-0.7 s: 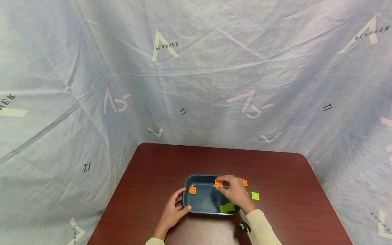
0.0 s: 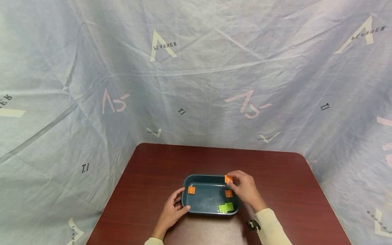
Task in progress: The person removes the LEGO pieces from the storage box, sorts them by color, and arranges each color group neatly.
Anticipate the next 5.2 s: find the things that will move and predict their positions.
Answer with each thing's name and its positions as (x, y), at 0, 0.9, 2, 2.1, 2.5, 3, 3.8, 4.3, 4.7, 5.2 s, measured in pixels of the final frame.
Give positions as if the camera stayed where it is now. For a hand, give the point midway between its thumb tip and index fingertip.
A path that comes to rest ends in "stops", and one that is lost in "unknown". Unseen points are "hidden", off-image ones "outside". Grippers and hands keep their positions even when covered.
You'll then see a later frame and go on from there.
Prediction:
orange square LEGO piece: (228, 179) (243, 177) (251, 183) stops
right hand: (228, 181) (243, 177) (251, 183) (251, 183) (251, 184) (253, 183) (247, 179) (235, 184) (224, 195) (218, 202)

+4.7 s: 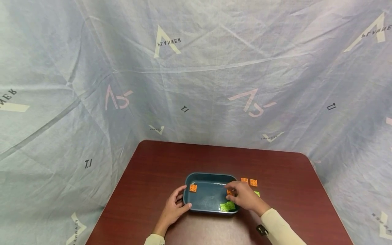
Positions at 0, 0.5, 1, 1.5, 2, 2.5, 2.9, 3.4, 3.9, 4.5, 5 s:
lime green square LEGO piece: (224, 207) (224, 207) (223, 208) (224, 209) (223, 207) (220, 198) (220, 195) (220, 192) (226, 188) (236, 186) (249, 183)
right hand: (225, 194) (220, 201) (220, 207) (222, 209) (220, 205) (220, 198) (219, 196) (220, 193) (227, 189) (238, 188) (250, 184)

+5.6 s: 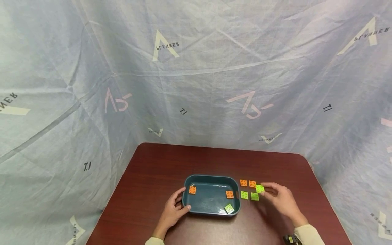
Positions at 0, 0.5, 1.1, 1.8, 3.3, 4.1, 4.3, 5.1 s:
lime green square LEGO piece: (260, 189) (264, 192) (265, 196) stops
right hand: (262, 189) (265, 192) (266, 197) (267, 197) (262, 189) (238, 184) (231, 184) (207, 187)

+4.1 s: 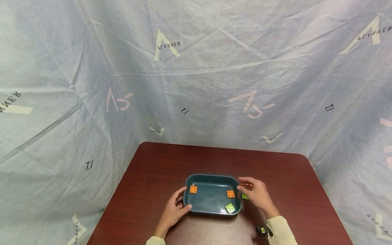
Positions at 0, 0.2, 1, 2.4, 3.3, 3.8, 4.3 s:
orange square LEGO piece: (194, 189) (194, 189) (194, 189) (192, 190) (194, 189) (198, 188) (201, 185)
right hand: (239, 184) (232, 184) (208, 187) (191, 191) (193, 190) (197, 187) (201, 186)

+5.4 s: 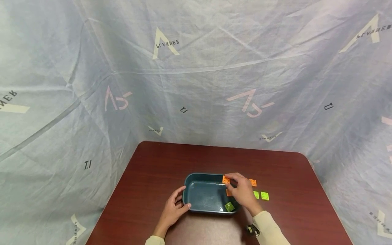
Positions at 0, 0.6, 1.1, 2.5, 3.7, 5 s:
orange square LEGO piece: (226, 180) (238, 179) (246, 178) (262, 182) (263, 183) hidden
right hand: (225, 181) (239, 180) (247, 179) (262, 183) (263, 184) (245, 179)

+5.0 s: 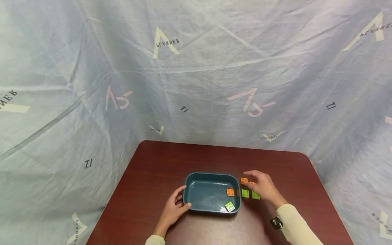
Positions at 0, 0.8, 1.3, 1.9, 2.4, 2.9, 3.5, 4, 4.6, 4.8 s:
lime green square LEGO piece: (230, 206) (230, 206) (230, 206) (230, 208) (230, 209) (230, 209) (222, 198) (221, 191) (221, 186) (224, 186)
right hand: (245, 179) (226, 193) (224, 200) (225, 206) (228, 207) (226, 207) (221, 199) (222, 191) (222, 188) (225, 187)

